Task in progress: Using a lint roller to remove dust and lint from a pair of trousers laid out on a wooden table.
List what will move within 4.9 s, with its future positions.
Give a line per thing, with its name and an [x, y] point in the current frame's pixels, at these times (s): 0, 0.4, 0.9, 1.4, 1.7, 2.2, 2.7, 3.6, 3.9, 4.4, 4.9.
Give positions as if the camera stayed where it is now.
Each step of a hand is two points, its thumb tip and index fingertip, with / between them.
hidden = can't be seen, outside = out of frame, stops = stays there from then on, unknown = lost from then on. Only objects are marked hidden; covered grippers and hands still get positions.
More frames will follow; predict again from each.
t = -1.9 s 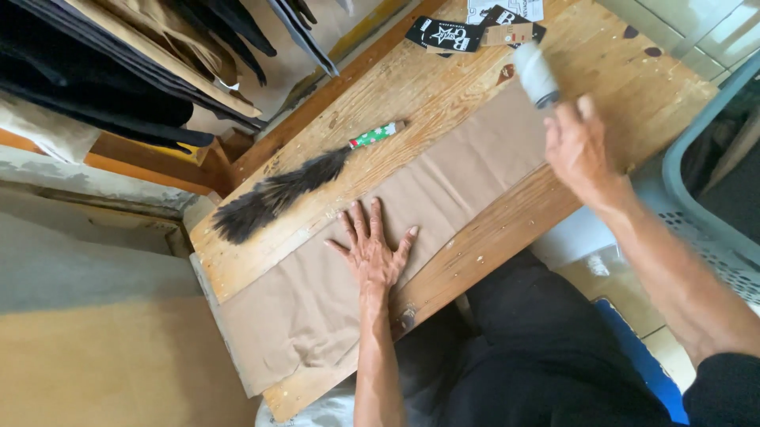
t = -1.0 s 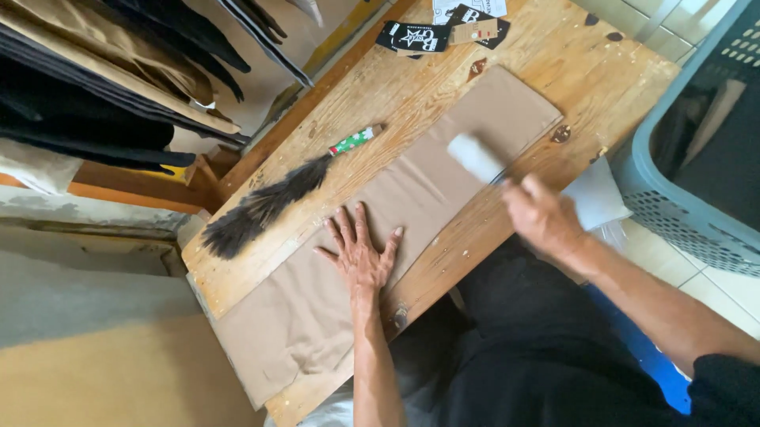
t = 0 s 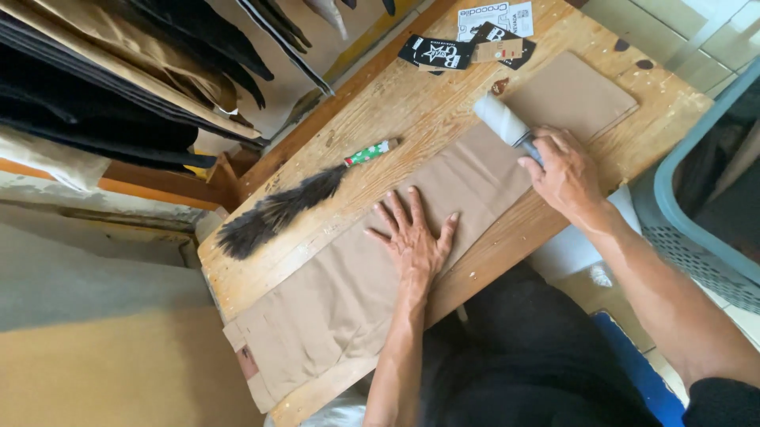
white lint roller with gray handle: [506, 127] [510, 121] [405, 206] [432, 220] [540, 125] [540, 151] [486, 223] [535, 140] [429, 194] [429, 235] [474, 213]
tan trousers: [423, 229] [437, 225] [412, 243] stops
left hand: [456, 221]/[413, 189] [468, 214]/[429, 183] [404, 256]/[365, 226] stops
right hand: [519, 162]/[534, 146] [523, 159]/[541, 142] [431, 235]/[429, 225] [464, 247]/[461, 244] [553, 161]/[556, 159] [554, 188]/[564, 181] [516, 256]/[514, 247] [546, 179]/[553, 175] [458, 220]/[457, 217] [465, 258]/[463, 255] [504, 242]/[499, 236]

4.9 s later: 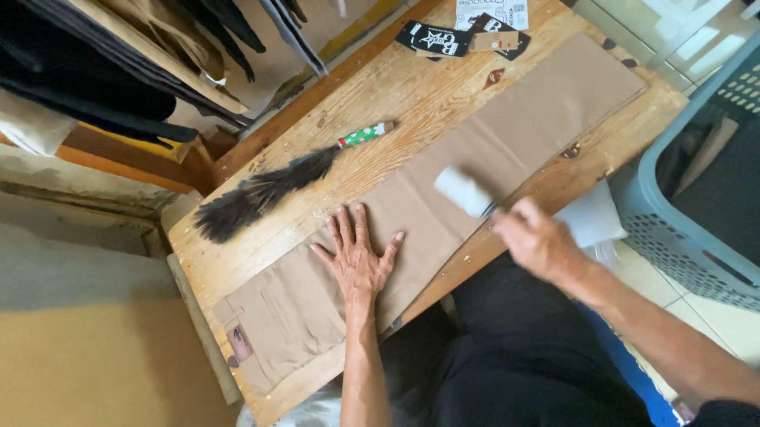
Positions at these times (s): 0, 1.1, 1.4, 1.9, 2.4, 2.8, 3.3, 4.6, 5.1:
white lint roller with gray handle: [470, 196] [501, 147] [460, 146] [482, 124] [436, 106] [473, 84] [499, 74] [496, 141] [479, 179]
tan trousers: [416, 215] [416, 215] [416, 215] [450, 194] [451, 188] [481, 175] [466, 176] stops
left hand: [402, 237]/[362, 207] [401, 236]/[360, 205] [405, 233]/[363, 204] [439, 211]/[397, 180] [438, 208]/[397, 178] [444, 206]/[402, 175] [462, 190]/[422, 163] [397, 227]/[364, 199] [397, 229]/[363, 201]
right hand: [499, 225]/[494, 219] [508, 188]/[519, 175] [477, 178]/[484, 169] [500, 160]/[509, 147] [468, 135]/[471, 117] [504, 110]/[510, 93] [519, 117]/[529, 96] [522, 178]/[518, 165] [508, 210]/[505, 208]

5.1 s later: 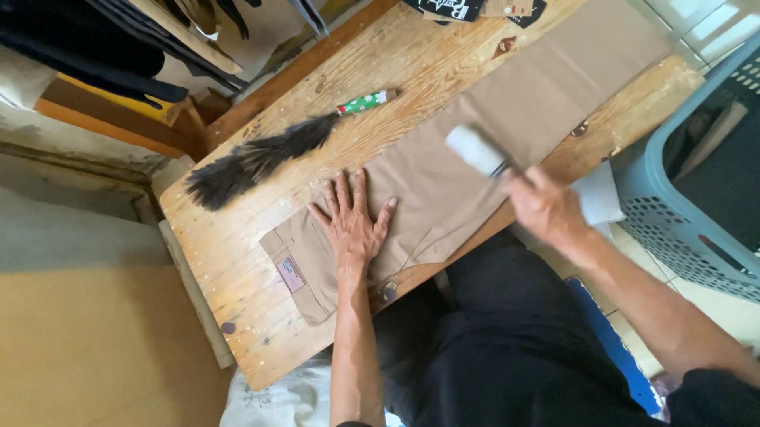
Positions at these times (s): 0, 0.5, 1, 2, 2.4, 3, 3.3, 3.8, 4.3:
white lint roller with gray handle: [482, 154] [474, 209] [453, 231] [440, 151] [524, 75] [469, 132] [444, 195] [436, 243] [441, 259]
left hand: [396, 201]/[362, 171] [395, 201]/[363, 171] [391, 202]/[358, 171] [396, 202]/[362, 172] [396, 201]/[362, 171] [367, 200]/[341, 174] [365, 199]/[342, 174] [368, 198]/[345, 174] [373, 198]/[351, 175]
right hand: [510, 188]/[506, 185] [506, 238]/[497, 229] [490, 252]/[485, 242] [463, 191]/[462, 184] [531, 114]/[541, 114] [487, 169]/[497, 171] [474, 221]/[472, 215] [467, 273]/[464, 257] [475, 286]/[467, 275]

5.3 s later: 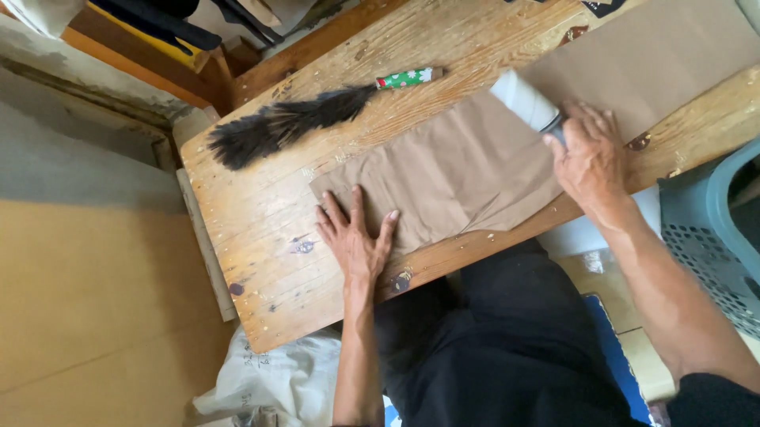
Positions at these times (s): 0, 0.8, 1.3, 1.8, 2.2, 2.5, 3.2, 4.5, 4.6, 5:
white lint roller with gray handle: [532, 108] [457, 125] [478, 132] [480, 158] [577, 129] [484, 189] [588, 166] [477, 165] [532, 134] [448, 144]
left hand: [395, 215]/[356, 187] [402, 211]/[372, 179] stops
right hand: [548, 137]/[564, 132] [465, 173]/[471, 159] [499, 181]/[505, 177] [495, 204]/[501, 200] [575, 174]/[587, 163] [507, 232]/[506, 218] [593, 211]/[600, 199] [500, 210]/[505, 211] [536, 180]/[551, 181] [471, 186]/[473, 183]

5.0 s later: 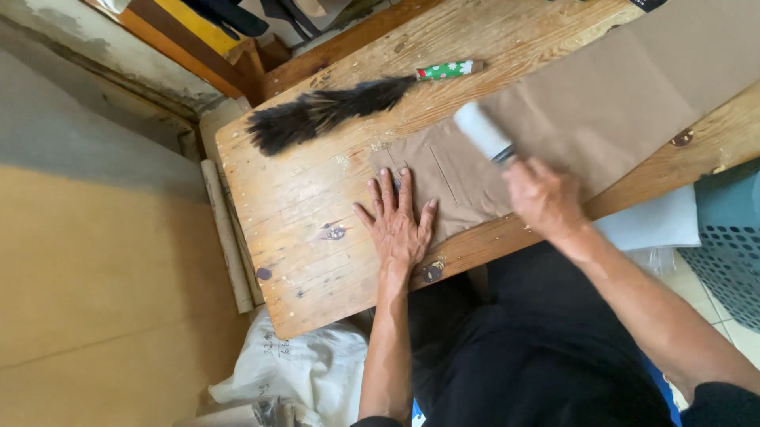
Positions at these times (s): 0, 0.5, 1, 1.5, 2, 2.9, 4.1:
white lint roller with gray handle: [488, 136] [412, 157] [466, 127] [430, 158] [422, 197] [454, 215] [505, 184]
left hand: [434, 204]/[407, 169] [406, 200]/[382, 177] [409, 215]/[387, 186] [406, 217]/[387, 185] stops
right hand: [510, 178]/[512, 176] [432, 196]/[433, 185] [476, 170]/[482, 162] [445, 202]/[450, 197] [442, 240]/[443, 227] [473, 258]/[481, 249] [529, 223]/[535, 210]

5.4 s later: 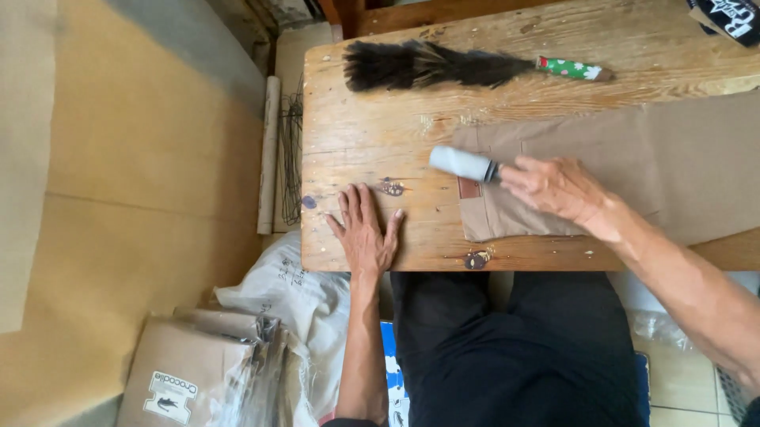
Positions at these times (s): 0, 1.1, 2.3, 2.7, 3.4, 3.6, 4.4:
white lint roller with gray handle: [469, 166] [470, 223] [479, 217] [475, 153] [498, 151] [502, 154] [542, 195]
left hand: [402, 213]/[364, 185] [396, 211]/[362, 185] [396, 210]/[365, 185] [395, 210]/[364, 184] [406, 207]/[382, 182] [460, 210]/[449, 178] [465, 216]/[463, 185]
right hand: [512, 192]/[500, 181] [511, 244]/[505, 234] [520, 235]/[516, 222] [514, 171]/[513, 164] [511, 192]/[515, 189] [513, 200]/[515, 196] [534, 247]/[544, 249]

